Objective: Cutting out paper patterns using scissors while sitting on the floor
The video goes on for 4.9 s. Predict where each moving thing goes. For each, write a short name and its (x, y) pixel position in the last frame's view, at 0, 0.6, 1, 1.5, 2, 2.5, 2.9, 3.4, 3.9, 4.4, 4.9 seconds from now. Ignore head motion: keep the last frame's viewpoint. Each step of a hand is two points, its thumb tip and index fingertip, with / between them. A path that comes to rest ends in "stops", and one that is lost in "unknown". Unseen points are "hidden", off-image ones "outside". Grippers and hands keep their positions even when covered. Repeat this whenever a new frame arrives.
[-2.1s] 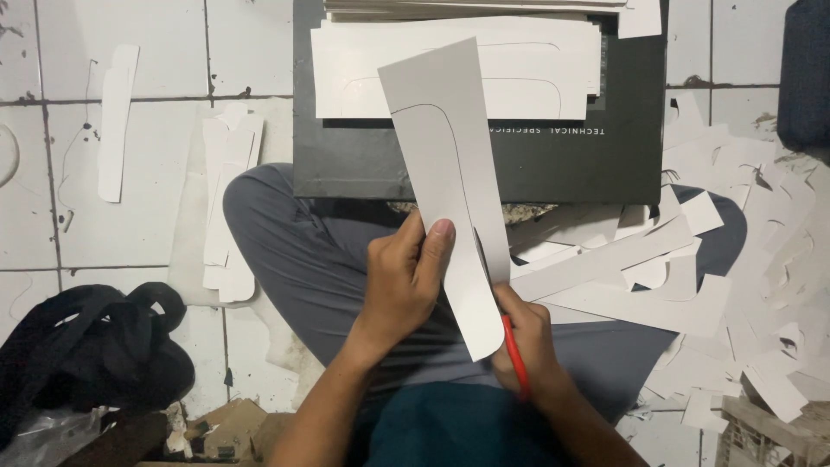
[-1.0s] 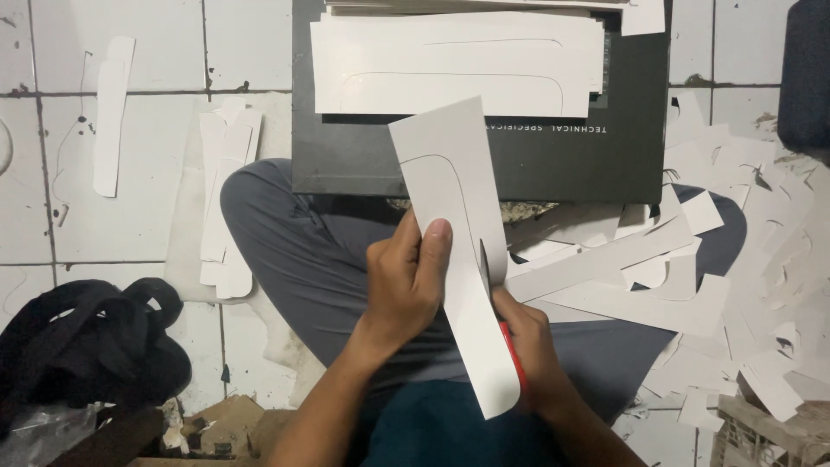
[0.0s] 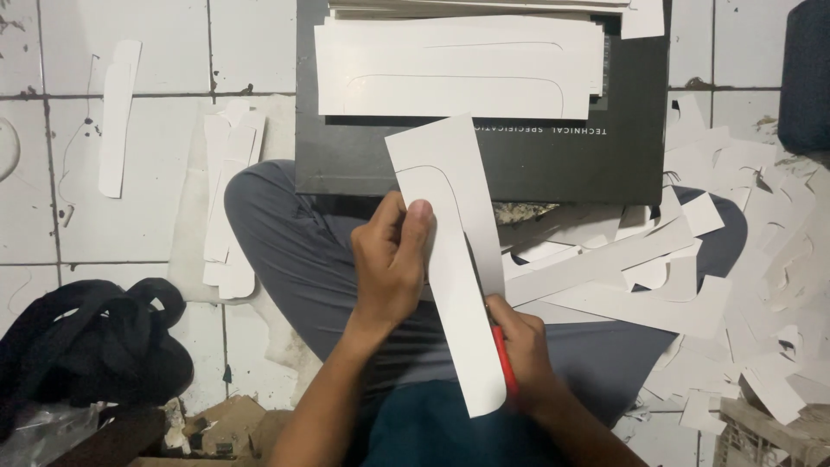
red and yellow handled scissors: (489, 309) (505, 290) (506, 290) (514, 285) (526, 272) (504, 293) (505, 292) (514, 287) (512, 290) (507, 300) (503, 299)
white paper pattern sheet: (455, 265) (487, 310) (485, 311) (487, 333) (465, 326) (474, 316) (477, 314) (479, 326) (469, 329) (442, 336) (426, 338)
left hand: (425, 206)/(426, 237) (460, 234)/(450, 261) (464, 237)/(453, 264) (477, 253)/(467, 281) (461, 251)/(451, 290) (467, 253)/(459, 282) (470, 252)/(462, 283) (481, 259)/(468, 287) (479, 261)/(464, 284) (470, 265)/(451, 290) (465, 266)/(442, 293)
right hand: (461, 325)/(465, 320) (482, 304)/(480, 300) (470, 316)/(478, 303) (474, 308)/(482, 295) (518, 275)/(498, 275) (491, 310)/(474, 296) (498, 305)/(478, 300) (503, 301)/(484, 290) (503, 300)/(485, 300) (498, 310)/(484, 311) (498, 315)/(483, 322)

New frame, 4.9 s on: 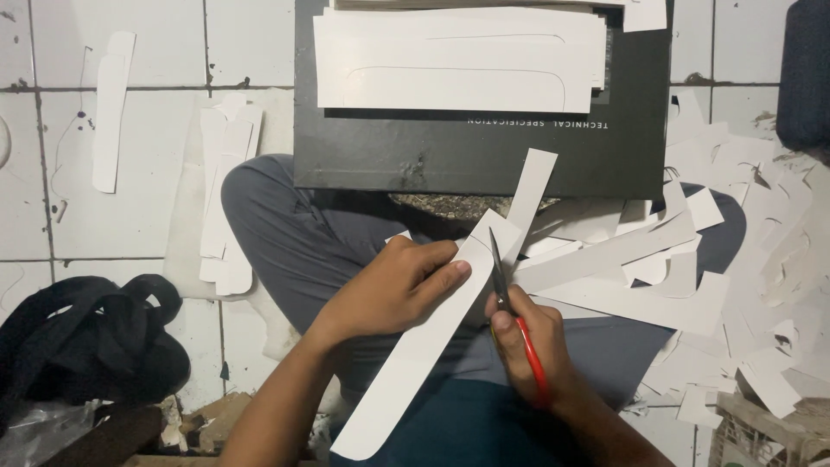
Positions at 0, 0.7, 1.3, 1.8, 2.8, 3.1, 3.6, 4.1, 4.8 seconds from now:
red and yellow handled scissors: (503, 298) (506, 310) (506, 314) (506, 318) (471, 304) (426, 297) (440, 286) (507, 270) (625, 285)
white paper pattern sheet: (425, 337) (401, 346) (382, 349) (365, 351) (411, 308) (371, 303) (215, 219) stops
white paper pattern sheet: (456, 60) (456, 60) (456, 60) (456, 60) (456, 60) (456, 60) (456, 60) (456, 60) (472, 117)
left hand: (466, 265)/(442, 292) (459, 279)/(430, 300) (457, 282)/(424, 304) (453, 284)/(417, 304) (426, 247)/(421, 263) (355, 259)/(358, 281) (187, 184)/(175, 175) (277, 172)/(262, 149) (462, 122)/(476, 111)
right hand: (498, 314)/(483, 321) (503, 323)/(493, 337) (503, 326)/(495, 339) (504, 330)/(500, 347) (444, 322)/(437, 312) (402, 307)/(398, 308) (420, 288)/(416, 291) (485, 273)/(486, 236) (612, 287)/(606, 250)

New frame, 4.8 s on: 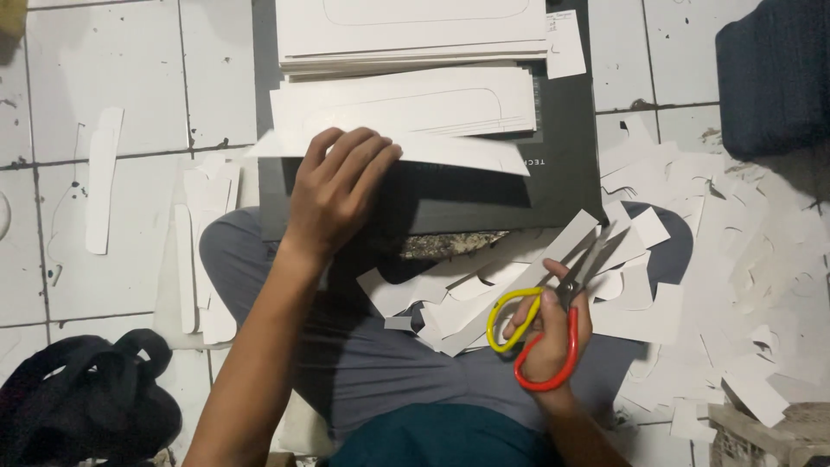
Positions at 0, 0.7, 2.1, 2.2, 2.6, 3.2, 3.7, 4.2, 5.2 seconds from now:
red and yellow handled scissors: (563, 293) (541, 273) (494, 304) (494, 304) (495, 308) (492, 303) (488, 309) (463, 309) (457, 299)
white paper pattern sheet: (396, 149) (353, 252) (367, 279) (367, 281) (367, 282) (355, 272) (341, 249) (344, 187) (339, 174)
left hand: (389, 154)/(397, 144) (441, 312)/(419, 274) (457, 281)/(457, 289) (457, 278)/(460, 292) (458, 294)/(462, 272) (444, 278)/(456, 278) (431, 273)/(436, 299) (411, 244)/(424, 265) (416, 248)/(414, 258)
right hand: (550, 296)/(543, 261) (525, 271)/(518, 320) (477, 318)/(463, 300) (477, 317)/(463, 302) (484, 311)/(467, 305) (483, 313)/(467, 313) (481, 314)/(471, 325) (457, 322)/(439, 314) (453, 303)/(431, 310)

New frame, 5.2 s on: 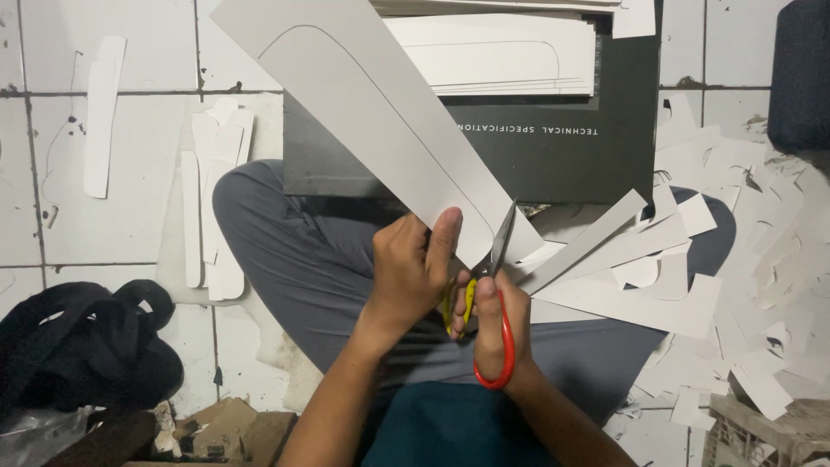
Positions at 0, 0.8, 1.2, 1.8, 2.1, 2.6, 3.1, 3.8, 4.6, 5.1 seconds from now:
red and yellow handled scissors: (488, 275) (480, 283) (478, 286) (476, 289) (476, 289) (462, 306) (493, 294) (498, 287) (495, 302) (502, 300)
white paper pattern sheet: (379, 127) (417, 106) (435, 105) (441, 108) (437, 108) (403, 118) (461, 156) (462, 161) (449, 177) (474, 245)
left hand: (454, 216)/(449, 227) (450, 215)/(433, 234) (449, 215)/(434, 234) (447, 216)/(429, 239) (447, 213)/(429, 239) (413, 177)/(402, 204) (457, 218)/(456, 240) (460, 226)/(457, 241) (437, 216)/(443, 228) (451, 229)/(443, 253)
right hand: (486, 278)/(456, 285) (474, 289)/(453, 296) (474, 294)/(450, 303) (472, 298)/(451, 311) (471, 296)/(453, 311) (452, 313)/(435, 317) (479, 306)/(468, 301) (483, 301)/(481, 307) (478, 316)/(477, 318) (473, 319)/(470, 298)

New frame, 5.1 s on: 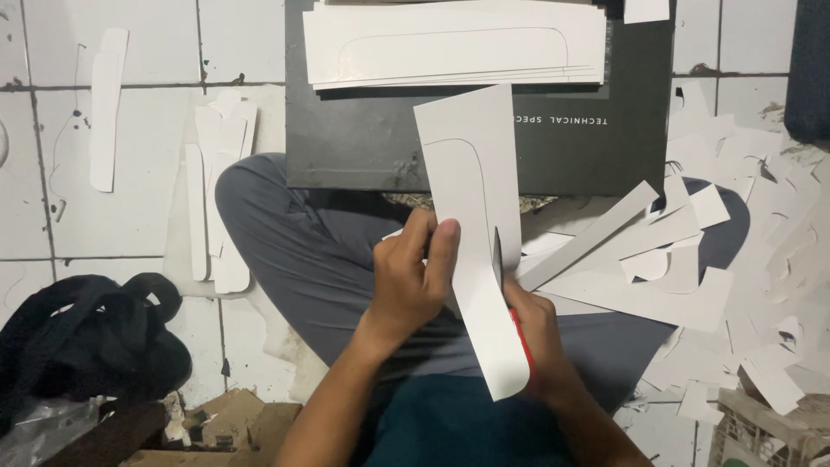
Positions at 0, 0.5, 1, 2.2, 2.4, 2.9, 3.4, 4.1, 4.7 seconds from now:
red and yellow handled scissors: (504, 296) (507, 294) (496, 300) (505, 298) (498, 298) (517, 284) (498, 288) (502, 285) (509, 284)
white paper pattern sheet: (476, 241) (480, 242) (460, 248) (481, 305) (474, 301) (487, 334) (464, 306) (470, 309) (467, 321)
left hand: (452, 225)/(444, 249) (458, 224)/(453, 242) (426, 202)/(434, 204) (457, 229)/(447, 263) (450, 221)/(455, 240) (475, 252)/(465, 276) (455, 237)/(456, 256) (465, 240)/(463, 262) (476, 250)/(469, 269)
right hand: (476, 315)/(472, 294) (479, 316)/(483, 305) (473, 309)/(476, 309) (467, 311)/(478, 317) (465, 317)/(470, 292) (480, 298)/(486, 283) (484, 308)/(473, 306) (491, 299)/(473, 292) (501, 301)/(478, 282)

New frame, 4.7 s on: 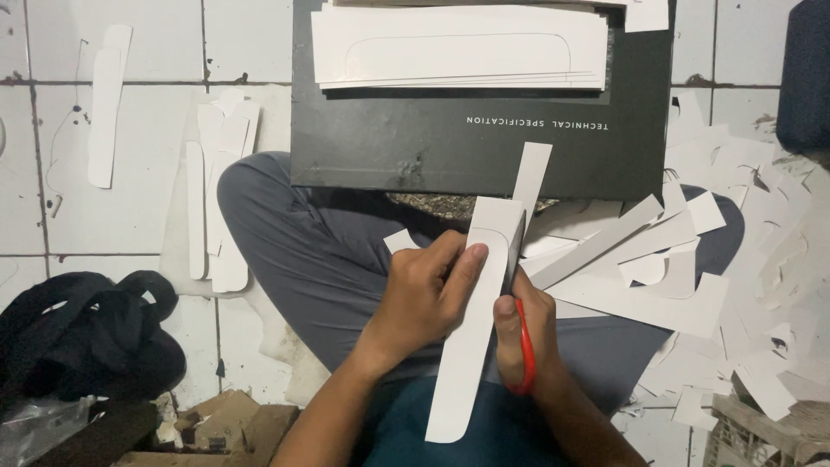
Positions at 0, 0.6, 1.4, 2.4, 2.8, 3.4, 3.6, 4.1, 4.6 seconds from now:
red and yellow handled scissors: (511, 285) (502, 288) (503, 294) (506, 305) (504, 307) (534, 297) (513, 288) (528, 246) (475, 253)
white paper pattern sheet: (471, 322) (443, 322) (413, 335) (384, 345) (371, 344) (366, 338) (397, 333) (412, 264) (169, 220)
left hand: (480, 251)/(472, 269) (471, 250)/(460, 267) (471, 258)/(450, 277) (473, 275)/(441, 295) (467, 277)/(440, 296) (466, 284)/(441, 297) (477, 275)/(450, 293) (399, 253)/(407, 251) (193, 227)/(190, 216)
right hand: (505, 302)/(480, 284) (495, 300)/(473, 298) (496, 305)/(479, 307) (504, 322)/(491, 329) (501, 322)/(490, 333) (522, 305)/(500, 302) (488, 300)/(487, 303) (508, 234)/(502, 277) (457, 260)/(447, 259)

